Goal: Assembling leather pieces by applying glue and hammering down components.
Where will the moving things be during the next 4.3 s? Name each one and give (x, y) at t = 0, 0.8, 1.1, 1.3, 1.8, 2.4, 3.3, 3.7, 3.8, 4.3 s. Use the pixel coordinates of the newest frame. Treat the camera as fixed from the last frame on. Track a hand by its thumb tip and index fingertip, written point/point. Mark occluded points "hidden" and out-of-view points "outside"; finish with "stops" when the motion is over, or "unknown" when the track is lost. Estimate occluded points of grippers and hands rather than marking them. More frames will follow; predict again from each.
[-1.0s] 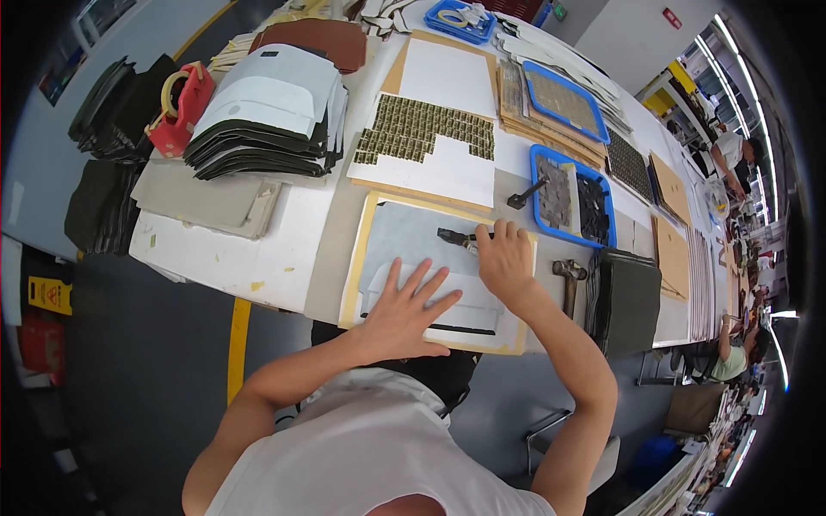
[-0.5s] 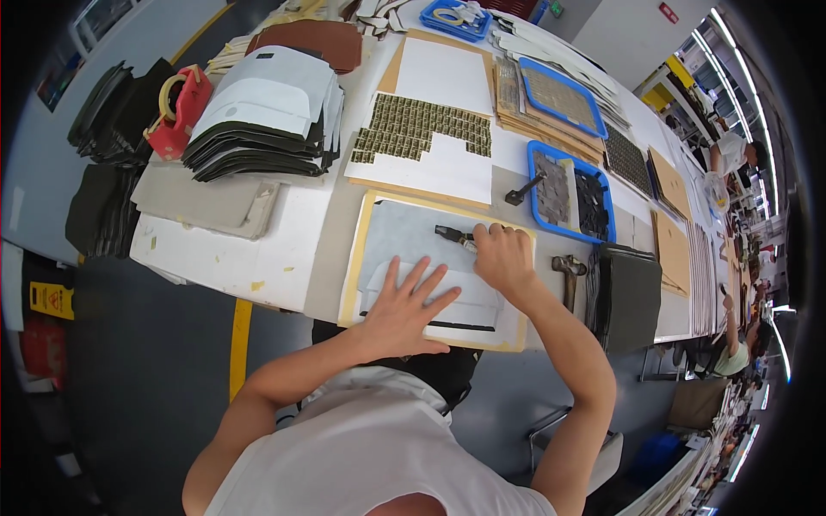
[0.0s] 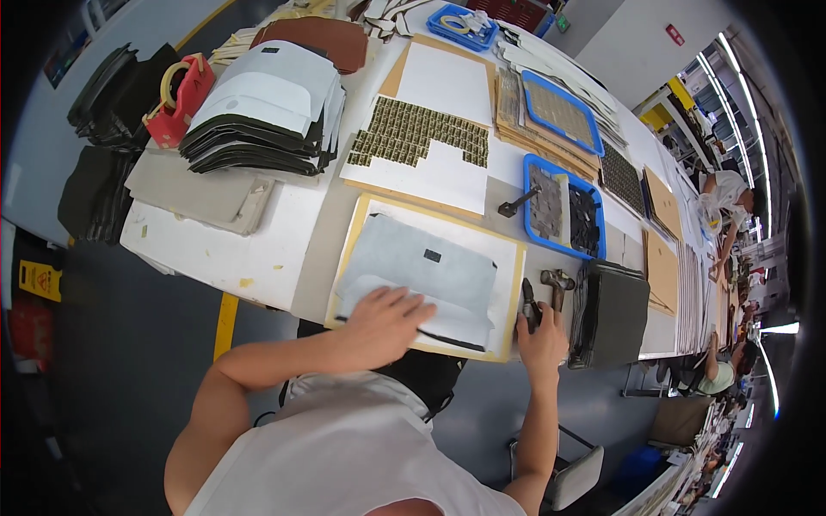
dark leather panel with gold plate and pale backing: (418, 281) (431, 197) (425, 227) (431, 261) (433, 251) (437, 229) outside (228, 1) (249, 20) (303, 92)
left hand: (406, 329)/(428, 305) (424, 123)/(413, 126) (434, 149)/(430, 144) (438, 206)/(434, 204) (432, 171)/(429, 168) (429, 149)/(423, 138) outside outside outside (375, 73)/(371, 68)
right hand: (525, 317)/(542, 303) (423, 288)/(426, 278) (443, 298)/(444, 295) (463, 300)/(463, 287) (468, 316)/(468, 278) (411, 318)/(438, 274) (345, 308)/(344, 267) (361, 315)/(346, 297) stops

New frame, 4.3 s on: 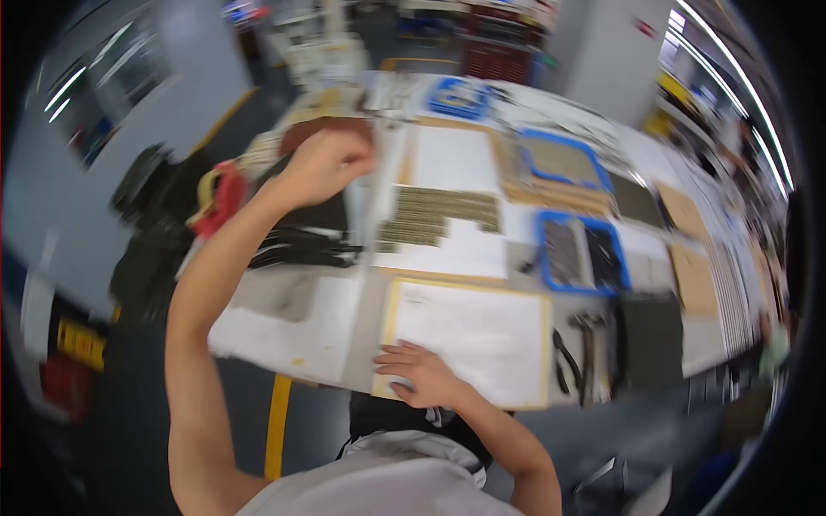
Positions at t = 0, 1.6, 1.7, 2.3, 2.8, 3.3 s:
plain dark leather panel: (649, 341) (673, 331) (678, 328) (504, 342) stops
left hand: (367, 171)/(363, 167) (451, 334)/(463, 310) (452, 333)/(464, 310) (444, 272)/(454, 257) (456, 288)/(457, 267) (451, 281)/(451, 254)
right hand: (394, 382)/(378, 371) (673, 345)/(671, 343) (675, 341)/(672, 339) (425, 346)/(434, 343) (430, 360)/(431, 345) (434, 356)/(435, 343)

